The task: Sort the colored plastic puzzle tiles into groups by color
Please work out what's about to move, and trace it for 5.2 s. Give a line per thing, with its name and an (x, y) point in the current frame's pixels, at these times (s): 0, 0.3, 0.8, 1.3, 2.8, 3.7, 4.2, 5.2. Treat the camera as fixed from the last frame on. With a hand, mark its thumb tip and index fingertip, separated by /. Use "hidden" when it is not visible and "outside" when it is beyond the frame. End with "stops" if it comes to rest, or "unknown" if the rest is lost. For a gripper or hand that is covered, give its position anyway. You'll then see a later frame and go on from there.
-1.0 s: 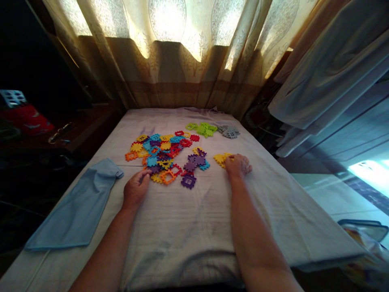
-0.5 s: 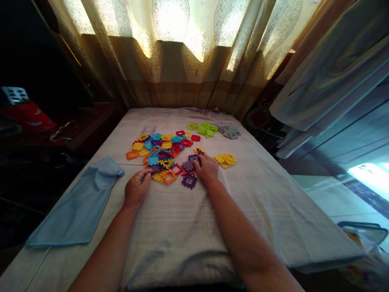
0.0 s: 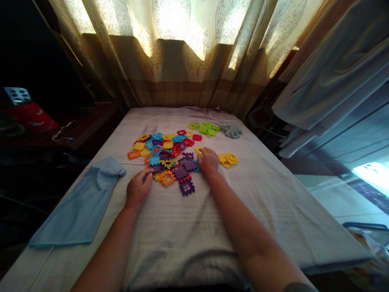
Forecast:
yellow puzzle tile: (167, 164) (167, 164) (167, 164) (167, 164) hidden hidden (174, 159) (174, 157)
left hand: (150, 174)/(153, 171) (150, 174)/(154, 171) (150, 174)/(153, 171) (150, 174)/(153, 171) (189, 169)/(189, 158) (168, 164)/(167, 160) (167, 163)/(167, 163) (169, 164)/(170, 163)
right hand: (199, 155)/(198, 150) (199, 155)/(200, 151) (201, 156)/(202, 153) (199, 155)/(203, 153) (231, 156)/(229, 155) (227, 156)/(224, 154) (215, 158)/(212, 156) (195, 166)/(190, 163)

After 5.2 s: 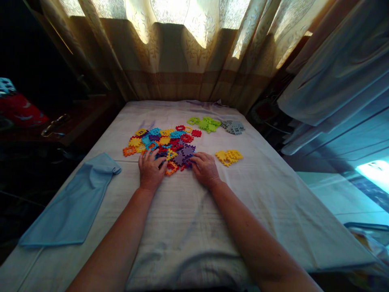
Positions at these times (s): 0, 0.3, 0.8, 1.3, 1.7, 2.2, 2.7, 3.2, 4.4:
yellow puzzle tile: (171, 154) (172, 156) (179, 158) (178, 162) (199, 151) (232, 152) hidden hidden hidden
yellow puzzle tile: (155, 174) (155, 174) (155, 174) (155, 174) (155, 174) (155, 174) (158, 175) (159, 165) (188, 154)
left hand: (166, 162)/(166, 161) (165, 162)/(166, 160) (170, 163)/(170, 161) (173, 165)/(175, 163) (170, 162)/(170, 159) (148, 161)/(150, 159) (156, 179)/(155, 174) (152, 169)/(153, 169) (161, 165)/(161, 160)
right hand: (193, 164)/(188, 161) (192, 164)/(188, 159) (186, 166)/(184, 157) (183, 166)/(180, 158) (203, 154)/(200, 150) (238, 154)/(238, 150) (238, 154)/(236, 152) (231, 153)/(228, 150) (196, 155)/(196, 158)

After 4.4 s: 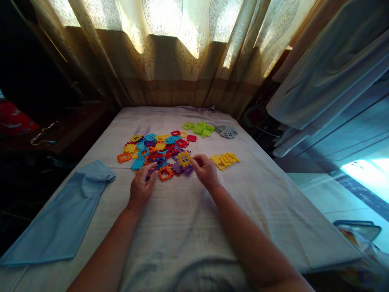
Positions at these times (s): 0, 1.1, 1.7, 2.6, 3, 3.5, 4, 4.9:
yellow open-frame tile: (184, 135) (184, 135) (184, 135) (184, 135) (184, 135) (184, 137) (186, 147) (186, 148)
yellow window tile: hidden hidden hidden (165, 148) (165, 148) (165, 148) (154, 149) (157, 149)
left hand: (156, 172)/(157, 166) (146, 172)/(142, 164) (138, 156)/(136, 151) (154, 140)/(153, 141) (173, 129)/(171, 127) (186, 144)/(183, 140) (180, 163)/(184, 154) (147, 164)/(148, 161)
right hand: (192, 160)/(192, 163) (214, 160)/(214, 155) (203, 158)/(203, 154) (200, 159)/(199, 156) (199, 160)/(198, 156) (199, 159)/(197, 157) (200, 160)/(197, 159) (190, 152)/(188, 151)

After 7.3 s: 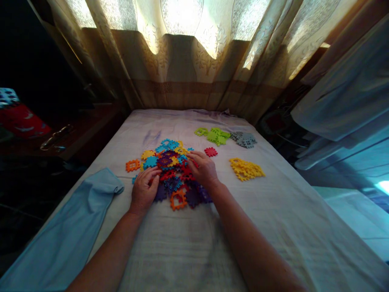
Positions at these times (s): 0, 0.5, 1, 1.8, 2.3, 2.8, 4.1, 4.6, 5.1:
yellow window tile: (184, 152) (240, 155) hidden hidden hidden hidden hidden hidden hidden
left hand: (158, 176)/(161, 173) (158, 176)/(161, 174) (157, 176)/(160, 174) (158, 176)/(161, 174) (158, 177)/(161, 174) (158, 177)/(161, 175) (156, 176)/(160, 174) (143, 171)/(147, 168) (143, 171)/(147, 168)
right hand: (188, 160)/(184, 157) (245, 155)/(244, 150) (254, 157)/(256, 153) (173, 176)/(173, 167) (169, 178)/(170, 169) (183, 161)/(179, 161) (225, 153)/(222, 150) (180, 151)/(183, 146) (188, 147)/(187, 149)

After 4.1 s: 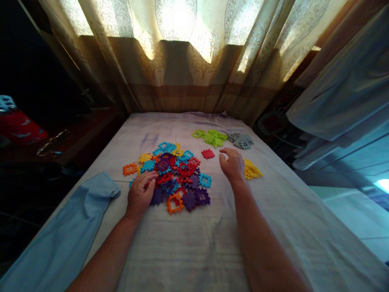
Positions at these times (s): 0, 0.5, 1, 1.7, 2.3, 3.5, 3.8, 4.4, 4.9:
yellow open-frame tile: (177, 146) (177, 146) (177, 146) (177, 146) (177, 146) (174, 147) (190, 144) (237, 162) hidden
left hand: (153, 180)/(157, 178) (140, 175)/(143, 172) stops
right hand: (221, 155)/(219, 152) (177, 154)/(180, 149) (184, 150)/(184, 151) (244, 158)/(244, 156) (182, 150)/(182, 146) (175, 150)/(177, 149) (194, 142)/(194, 145) (238, 160)/(237, 161) (193, 158)/(191, 157)

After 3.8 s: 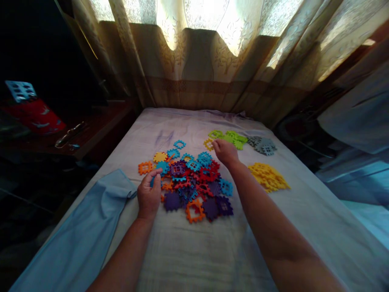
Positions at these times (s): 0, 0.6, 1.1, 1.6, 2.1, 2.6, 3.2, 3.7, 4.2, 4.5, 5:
yellow open-frame tile: (209, 144) (261, 169) hidden hidden hidden hidden hidden hidden hidden hidden hidden
yellow puzzle tile: (187, 159) (187, 159) (187, 159) (187, 159) (187, 159) (185, 161) (238, 154) (272, 171) hidden hidden hidden
left hand: (159, 175)/(161, 171) (160, 175)/(161, 170) (160, 175)/(161, 171) (159, 175)/(162, 171) (159, 176)/(162, 172) (159, 175)/(162, 171) (159, 175)/(162, 171) (159, 175)/(161, 171) (154, 173)/(152, 166) (160, 157)/(153, 152) (166, 159)/(155, 157)
right hand: (214, 143)/(213, 146) (263, 167)/(260, 167) (214, 161)/(210, 159) (191, 158)/(190, 156) (194, 157)/(190, 154) (193, 163)/(192, 161) (244, 155)/(241, 154) (277, 175)/(273, 172) (243, 176)/(236, 173) (238, 195)/(231, 193) (243, 198)/(235, 194)

